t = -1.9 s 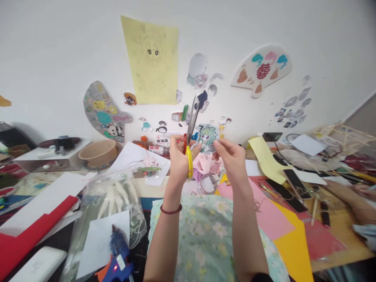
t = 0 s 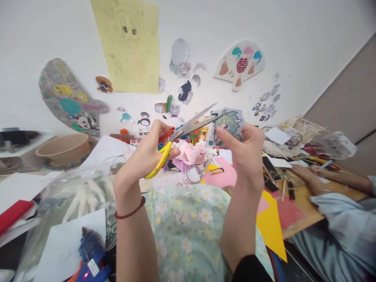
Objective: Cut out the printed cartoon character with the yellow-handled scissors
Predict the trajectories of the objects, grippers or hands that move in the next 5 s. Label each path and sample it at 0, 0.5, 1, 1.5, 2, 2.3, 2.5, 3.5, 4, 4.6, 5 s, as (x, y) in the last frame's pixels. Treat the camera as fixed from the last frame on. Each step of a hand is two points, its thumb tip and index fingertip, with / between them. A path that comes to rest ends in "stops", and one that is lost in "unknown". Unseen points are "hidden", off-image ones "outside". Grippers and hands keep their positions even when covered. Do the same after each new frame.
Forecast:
yellow-handled scissors: (176, 135) (185, 120) (179, 112) (172, 112) (173, 111) (176, 113) (175, 112) (173, 112) (182, 116) (204, 129) (203, 128)
printed cartoon character paper: (228, 126) (230, 119) (223, 117) (215, 121) (211, 122) (212, 123) (214, 124) (211, 126) (232, 118) (248, 119) (244, 118)
left hand: (176, 152)/(169, 137) (201, 136)/(180, 126) (203, 129)/(179, 122) (194, 128)/(170, 122) (193, 129)/(168, 123) (193, 131)/(171, 123) (194, 131)/(171, 124) (196, 128)/(170, 124) (198, 131)/(177, 123) (211, 139)/(195, 130) (212, 139)/(194, 129)
right hand: (216, 128)/(219, 135) (218, 123)/(218, 125) (209, 123)/(211, 122) (203, 132)/(200, 129) (195, 135)/(199, 141) (203, 129)/(202, 137) (202, 131)/(200, 132) (200, 135)/(201, 135) (211, 120)/(213, 125) (223, 116)/(230, 114) (219, 115)/(224, 111)

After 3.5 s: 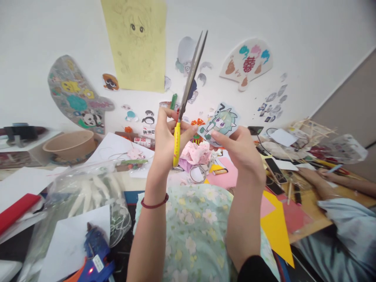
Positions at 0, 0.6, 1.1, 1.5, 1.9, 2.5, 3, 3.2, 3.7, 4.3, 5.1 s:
yellow-handled scissors: (183, 108) (192, 113) (212, 127) (211, 126) (211, 126) (210, 128) (209, 128) (210, 128) (210, 130) (212, 132) (213, 132)
printed cartoon character paper: (221, 124) (243, 116) (260, 117) (256, 116) (255, 117) (257, 116) (261, 114) (264, 114) (266, 115) (274, 116) (279, 118)
left hand: (205, 126)/(179, 121) (208, 129)/(186, 120) (220, 138)/(203, 128) (221, 137)/(202, 127) (221, 137)/(201, 128) (214, 137)/(199, 128) (216, 138)/(198, 129) (215, 138)/(198, 130) (215, 139)/(198, 131) (216, 141)/(200, 133) (217, 142)/(200, 134)
right hand: (209, 133)/(210, 133) (221, 118)/(222, 123) (234, 113)/(241, 112) (230, 113)/(234, 108) (231, 113)/(236, 107) (232, 115)/(244, 107) (230, 116)/(239, 111) (232, 117)/(244, 105) (234, 120)/(244, 109) (238, 122)/(250, 109) (242, 125)/(256, 110)

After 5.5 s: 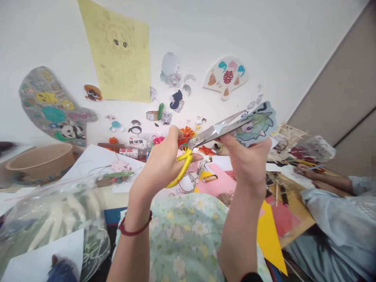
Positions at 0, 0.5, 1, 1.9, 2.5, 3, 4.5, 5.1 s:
yellow-handled scissors: (194, 143) (195, 144) (196, 145) (181, 141) (170, 120) (159, 116) (182, 144) (178, 142)
printed cartoon character paper: (250, 126) (256, 127) (258, 128) (254, 124) (222, 127) (208, 118) (262, 105) (225, 108)
left hand: (197, 152)/(182, 145) (202, 153)/(182, 145) (201, 155)/(182, 147) (192, 152)/(182, 147) (196, 139)/(173, 131) (187, 133)/(157, 128) (183, 157)/(171, 145) (185, 153)/(171, 145)
right hand: (219, 135)/(233, 118) (222, 137)/(235, 121) (225, 137)/(243, 114) (227, 130)/(228, 138) (198, 147)/(202, 133) (194, 138)/(193, 144) (225, 118)/(228, 122) (202, 128)/(202, 137)

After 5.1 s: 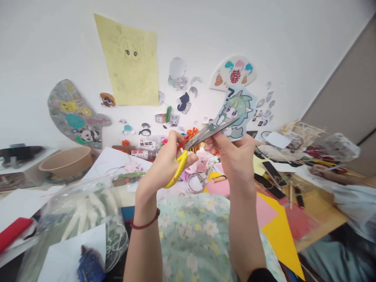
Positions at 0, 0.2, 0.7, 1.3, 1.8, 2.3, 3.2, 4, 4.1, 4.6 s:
yellow-handled scissors: (189, 144) (188, 142) (191, 142) (193, 140) (193, 142) (193, 143) (196, 144) (196, 145) stops
printed cartoon character paper: (236, 113) (235, 113) (233, 115) (242, 115) (241, 115) (235, 107) (242, 106) (239, 104) (237, 104) (230, 110)
left hand: (196, 154)/(182, 148) (195, 152)/(181, 146) (200, 153)/(181, 145) (203, 151)/(183, 142) (202, 152)/(181, 143) (203, 155)/(182, 145) (206, 156)/(183, 145) (208, 159)/(185, 146) (207, 159)/(184, 146) (209, 162)/(183, 148)
right hand: (213, 131)/(213, 140) (213, 131)/(213, 138) (211, 135)/(213, 141) (213, 134)/(215, 142) (213, 136)/(216, 143) (218, 133)/(221, 136) (220, 135)/(224, 138) (224, 136)/(230, 136) (226, 136)/(229, 135) (228, 135)/(233, 134)

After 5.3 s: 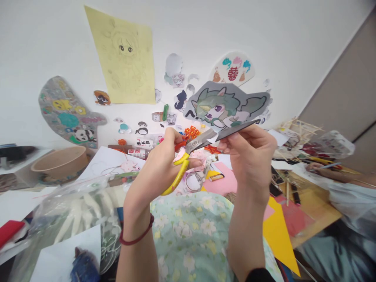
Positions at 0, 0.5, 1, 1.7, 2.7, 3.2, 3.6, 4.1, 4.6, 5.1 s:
printed cartoon character paper: (227, 107) (229, 99) (231, 98) (231, 105) (232, 96) (231, 94) (230, 94) (228, 95) (225, 105) (246, 113)
left hand: (205, 159)/(178, 148) (205, 159)/(178, 148) (203, 159)/(178, 149) (200, 159)/(179, 150) (204, 157)/(180, 149) (201, 153)/(181, 149) (200, 152)/(181, 148) (198, 152)/(181, 147) (189, 153)/(172, 147) (194, 154)/(174, 143)
right hand: (226, 131)/(229, 131) (225, 130)/(229, 131) (225, 130)/(228, 133) (229, 133)/(233, 132) (228, 127)/(230, 132) (227, 125)/(228, 132) (224, 126)/(225, 133) (221, 125)/(224, 130) (229, 127)/(230, 127) (220, 133)/(223, 136)

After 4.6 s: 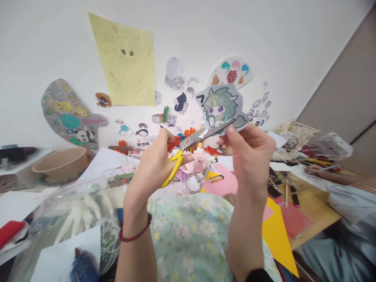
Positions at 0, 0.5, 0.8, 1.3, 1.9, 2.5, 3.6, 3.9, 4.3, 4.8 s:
printed cartoon character paper: (223, 108) (243, 116) (244, 120) (243, 121) (244, 120) (245, 120) (233, 129) (225, 132) (224, 138) (220, 139)
left hand: (189, 154)/(172, 148) (193, 155)/(174, 144) (193, 154)/(176, 146) (198, 156)/(174, 146) (196, 155)/(175, 148) (195, 155)/(176, 147) (189, 150)/(172, 144) (191, 151)/(173, 145) (195, 151)/(174, 145) (197, 154)/(175, 142)
right hand: (227, 129)/(228, 129) (218, 135)/(221, 137) (217, 136)/(219, 138) (216, 138)/(220, 149) (217, 138)/(222, 149) (217, 137)/(223, 150) (215, 135)/(219, 134) (228, 126)/(229, 146) (216, 133)/(221, 130) (212, 132)/(213, 127)

